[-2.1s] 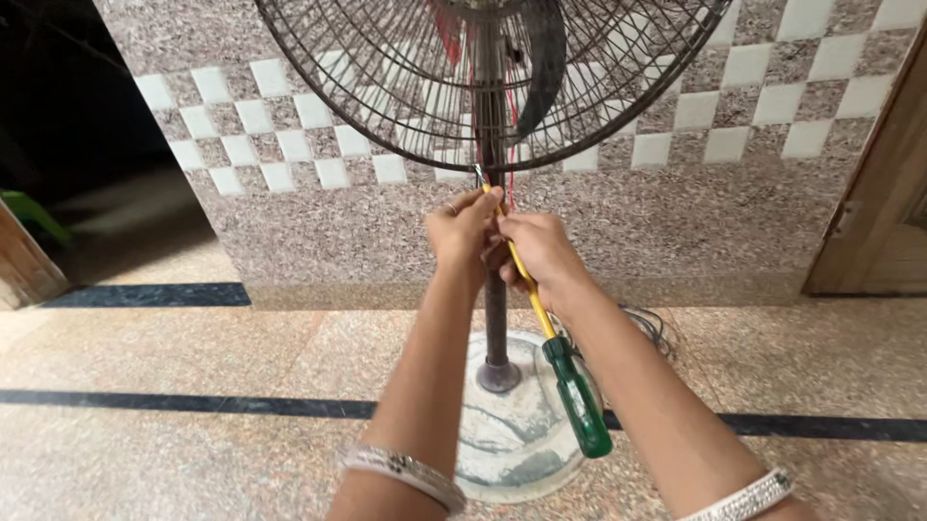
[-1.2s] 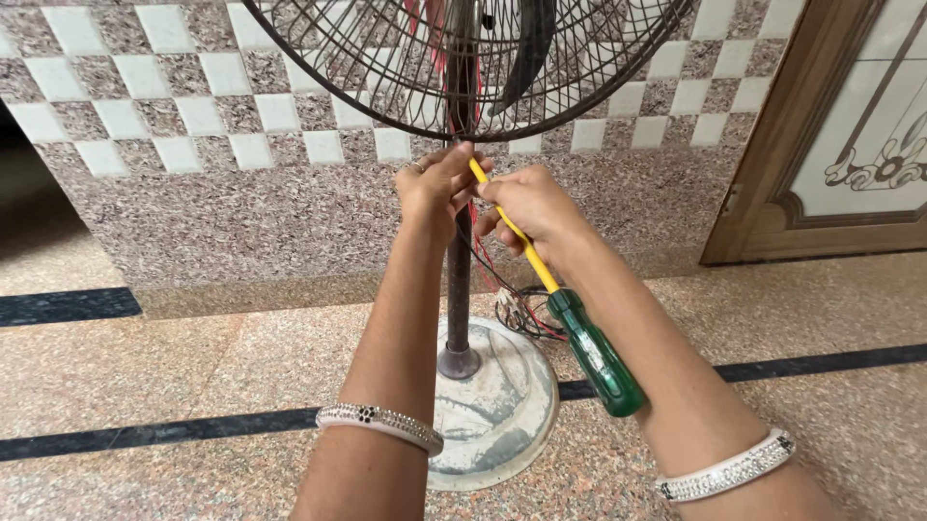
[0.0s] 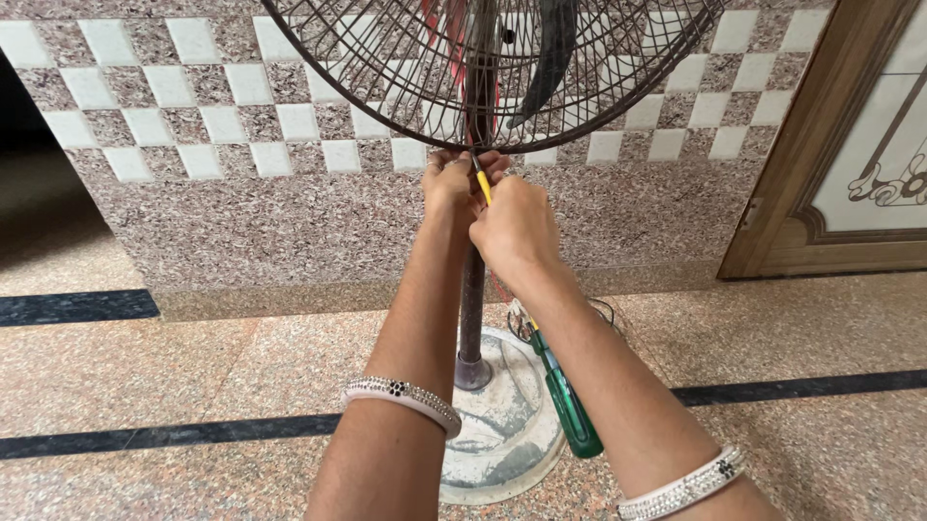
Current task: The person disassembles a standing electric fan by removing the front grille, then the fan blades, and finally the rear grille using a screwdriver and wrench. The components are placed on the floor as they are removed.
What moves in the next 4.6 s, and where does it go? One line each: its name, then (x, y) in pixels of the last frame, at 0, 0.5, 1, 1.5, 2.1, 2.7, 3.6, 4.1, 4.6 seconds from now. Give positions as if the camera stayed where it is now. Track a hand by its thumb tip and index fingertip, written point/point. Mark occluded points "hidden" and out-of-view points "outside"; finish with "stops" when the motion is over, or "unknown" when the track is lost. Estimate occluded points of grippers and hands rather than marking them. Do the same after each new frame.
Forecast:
green-handled screwdriver with yellow shaft: (530, 311) (541, 292) (530, 311) (518, 308) (520, 307) (526, 290) (513, 305) (495, 289) (503, 291)
left hand: (463, 153)/(459, 155) (474, 162)/(486, 177) (491, 166)/(481, 183) (495, 175)/(472, 192) (500, 168)/(478, 184) (498, 160)/(477, 182) (479, 177)/(470, 190) (474, 165)/(444, 180) (482, 164)/(460, 181)
right hand: (483, 213)/(489, 211) (490, 197)/(483, 212) (488, 208)/(486, 206) (491, 216)/(482, 222) (496, 209)/(483, 209) (491, 195)/(481, 210) (474, 202)/(476, 204) (491, 211)/(472, 223) (490, 207)/(477, 217)

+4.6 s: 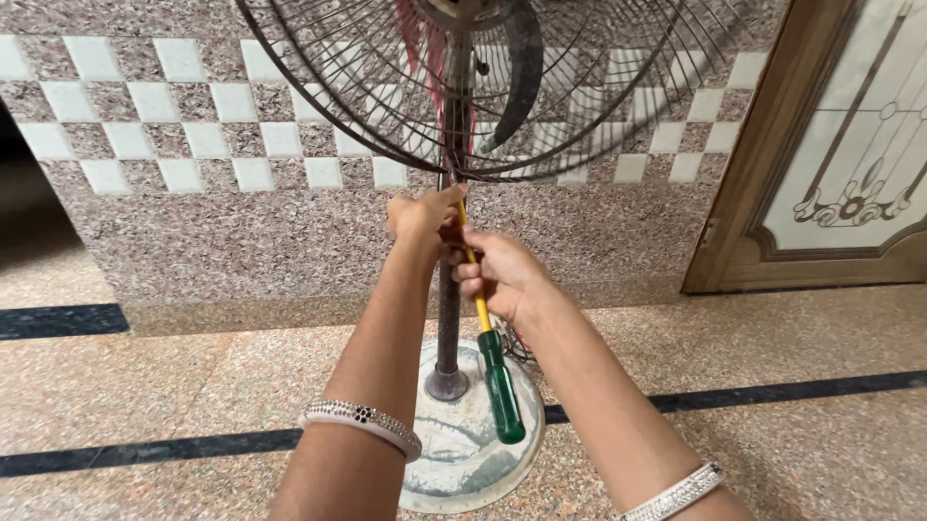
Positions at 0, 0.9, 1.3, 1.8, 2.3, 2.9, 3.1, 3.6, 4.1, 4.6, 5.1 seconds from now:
green-handled screwdriver with yellow shaft: (482, 310) (512, 263) (525, 243) (527, 246) (527, 247) (534, 259) (529, 258) (536, 305) (536, 303) stops
round wire front fan grille: (510, 20) (596, 194) (599, 201) (595, 204) (598, 204) (595, 207) (587, 209) stops
left hand: (460, 188)/(440, 205) (524, 205)/(474, 118) (492, 206)/(434, 155) (499, 208)/(433, 166) (499, 211)/(431, 168) (483, 215)/(420, 181) (480, 220)/(422, 189) (466, 214)/(427, 182) (466, 212)/(436, 178) (462, 208)/(440, 177) (462, 207)/(444, 175)
right hand: (469, 229)/(457, 238) (526, 243)/(522, 238) (527, 243)/(514, 220) (525, 248)/(515, 213) (525, 257)/(516, 221) (510, 254)/(513, 247) (509, 239)/(510, 262) (499, 230)/(482, 250) (498, 229)/(473, 256) (493, 223)/(499, 236) (493, 223)/(493, 233)

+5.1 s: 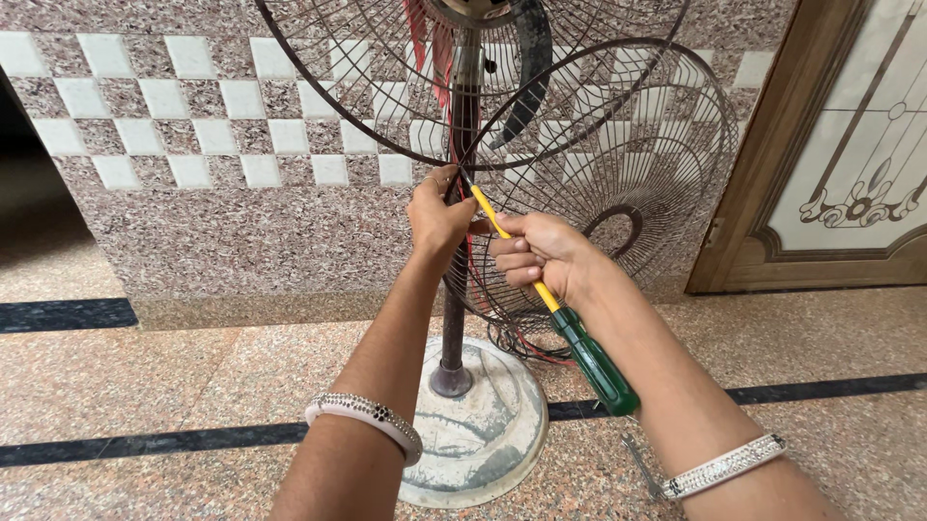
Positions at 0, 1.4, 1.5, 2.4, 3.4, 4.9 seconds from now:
green-handled screwdriver with yellow shaft: (543, 291) (515, 276) (518, 273) (524, 299) (533, 292) (505, 240)
left hand: (471, 201)/(452, 168) (474, 176)/(468, 192) (468, 177)/(467, 191) (477, 194)/(472, 199) (452, 193)/(453, 194) (457, 182)/(462, 176)
right hand: (501, 217)/(501, 227) (482, 202)/(472, 213) (477, 200)/(470, 216) (493, 227)/(482, 244) (489, 231)/(491, 233) (497, 231)/(492, 240)

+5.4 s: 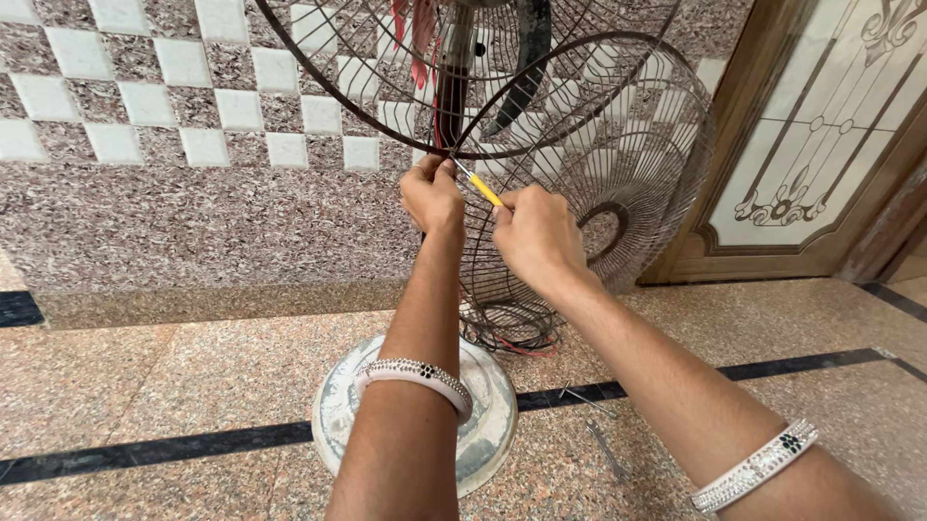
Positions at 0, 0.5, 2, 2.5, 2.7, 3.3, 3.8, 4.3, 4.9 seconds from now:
green-handled screwdriver with yellow shaft: (505, 213) (504, 213) (502, 199) (501, 197) (502, 196) (500, 186) (470, 155) (515, 218) (503, 198)
right hand: (500, 215)/(498, 210) (499, 216)/(500, 210) (501, 208)/(504, 207) (499, 205)/(504, 208) (501, 203)/(507, 209) (506, 200)/(507, 194) (472, 170)/(468, 183) (476, 157)/(482, 163) (466, 151)/(483, 153)

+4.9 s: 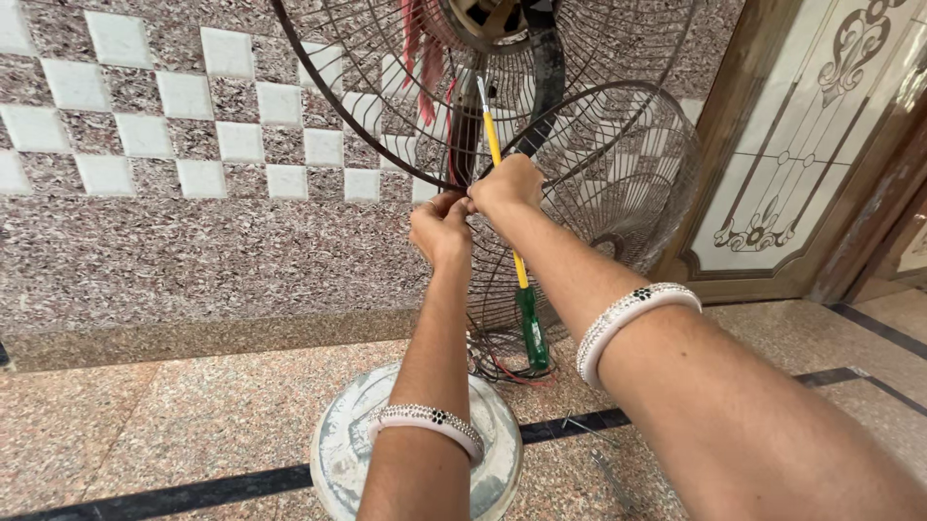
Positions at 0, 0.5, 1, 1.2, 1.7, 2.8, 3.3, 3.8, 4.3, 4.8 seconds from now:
green-handled screwdriver with yellow shaft: (511, 232) (519, 221) (517, 216) (517, 210) (508, 194) (510, 195) (511, 196) (513, 191) (514, 192) (522, 200)
right hand: (475, 186)/(491, 188) (472, 188)/(491, 172) (470, 185)/(491, 170) (471, 187)/(484, 175) (471, 187)/(486, 166) (470, 192)/(485, 176) (470, 194)/(489, 174) (478, 186)/(490, 168) (475, 184)/(488, 168) (463, 188)/(496, 169)

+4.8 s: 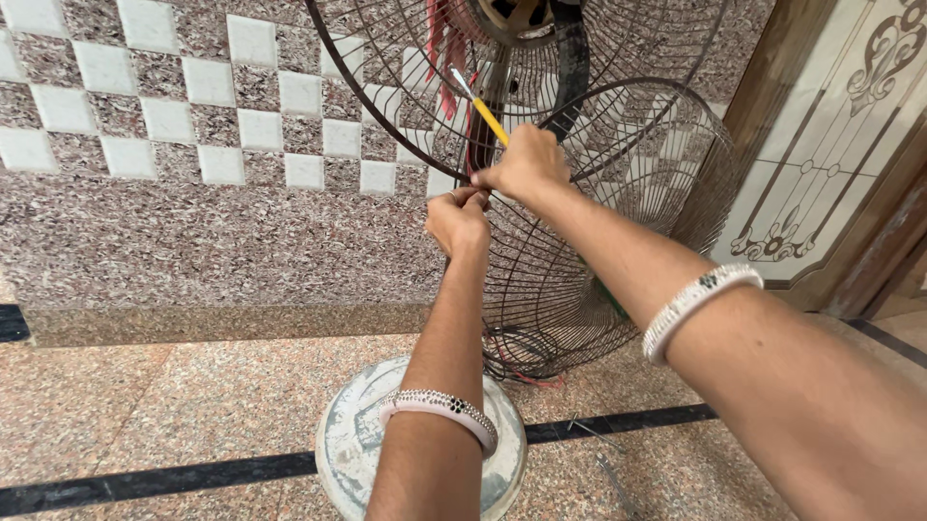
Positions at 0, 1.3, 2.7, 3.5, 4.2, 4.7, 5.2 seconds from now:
green-handled screwdriver with yellow shaft: (540, 197) (532, 194) (528, 190) (546, 209) (592, 270) (610, 283) (627, 304)
round wire front fan grille: (607, 233) (611, 233) (615, 235) (608, 227) (615, 230) (630, 230) (629, 224)
left hand: (481, 197)/(480, 193) (479, 199)/(479, 194) (480, 197)/(476, 192) (486, 185)/(481, 195) (496, 220)/(497, 226) (513, 224)/(509, 227) (511, 228)/(491, 217)
right hand: (481, 183)/(515, 165) (489, 194)/(504, 179) (485, 195)/(504, 171) (507, 177)/(512, 174) (549, 231)/(554, 229) (569, 246)/(572, 244) (585, 264)/(592, 261)

